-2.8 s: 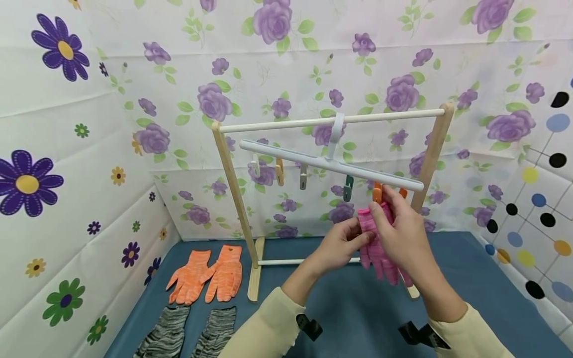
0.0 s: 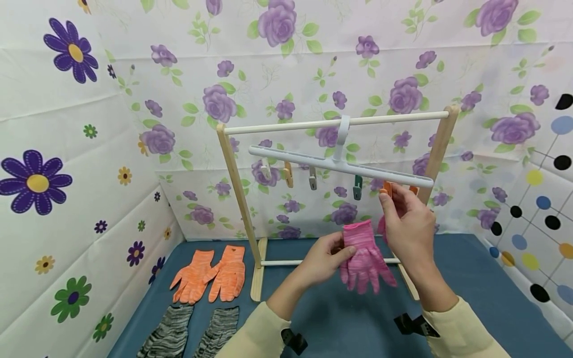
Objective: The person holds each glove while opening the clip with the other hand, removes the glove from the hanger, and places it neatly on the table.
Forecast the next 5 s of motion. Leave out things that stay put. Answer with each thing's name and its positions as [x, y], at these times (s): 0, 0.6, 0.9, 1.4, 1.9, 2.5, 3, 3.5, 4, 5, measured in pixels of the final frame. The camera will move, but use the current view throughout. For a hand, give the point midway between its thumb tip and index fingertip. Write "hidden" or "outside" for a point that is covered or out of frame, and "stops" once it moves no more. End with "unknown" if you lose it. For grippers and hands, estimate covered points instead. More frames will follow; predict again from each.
pink knit glove: [364, 257] [351, 258] [346, 259] [340, 261] [327, 261] [313, 264] [301, 265] [291, 268] [280, 273] [273, 298]
left hand: [352, 244] [339, 245] [335, 245] [327, 248] [316, 248] [301, 250] [290, 249] [281, 251] [271, 255] [267, 276]
right hand: [379, 187] [377, 188] [377, 188] [377, 188] [377, 189] [376, 192] [379, 200] [378, 211] [371, 220] [366, 236]

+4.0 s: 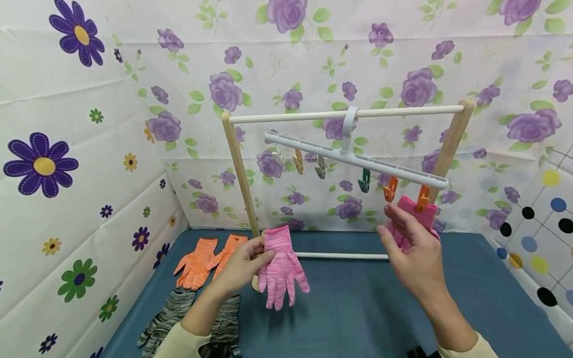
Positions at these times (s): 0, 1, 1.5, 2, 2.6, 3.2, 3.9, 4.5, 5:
pink knit glove: [282, 266] [276, 282] [276, 295] [277, 301] [279, 307] [278, 308] [276, 301] stops
left hand: [274, 247] [269, 267] [270, 278] [267, 285] [265, 290] [262, 282] [279, 256] [310, 241] [335, 232]
right hand: [376, 216] [371, 232] [371, 238] [370, 242] [379, 244] [390, 241] [408, 235] [429, 223] [437, 214]

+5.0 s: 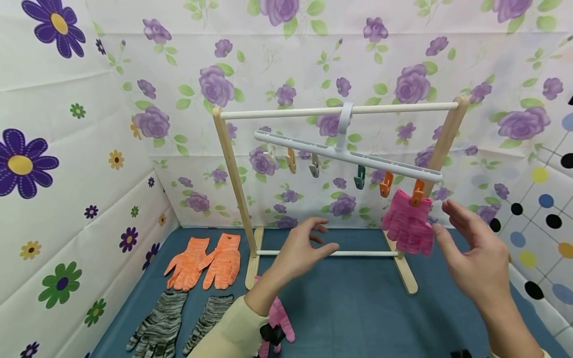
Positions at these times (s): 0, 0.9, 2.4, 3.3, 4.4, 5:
pink knit glove: [409, 223] [409, 223] [410, 236] [409, 241] [402, 244] [397, 247]
left hand: [329, 231] [368, 216] [399, 219] [396, 227] [391, 229] [387, 231]
right hand: [432, 212] [427, 198] [409, 194] stops

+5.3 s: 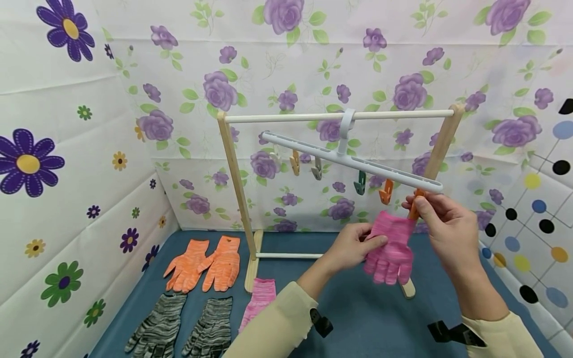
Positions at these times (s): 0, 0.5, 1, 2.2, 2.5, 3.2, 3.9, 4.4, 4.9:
pink knit glove: [390, 250] [378, 252] [365, 255] [341, 262] [335, 264] [323, 274] [315, 285] [314, 293] [315, 300]
left hand: [381, 235] [369, 239] [358, 240] [335, 245] [328, 247] [316, 256] [307, 266] [307, 273] [305, 282]
right hand: [408, 195] [410, 194] [409, 195] [409, 198] [408, 199] [408, 207] [402, 223] [400, 233] [398, 240]

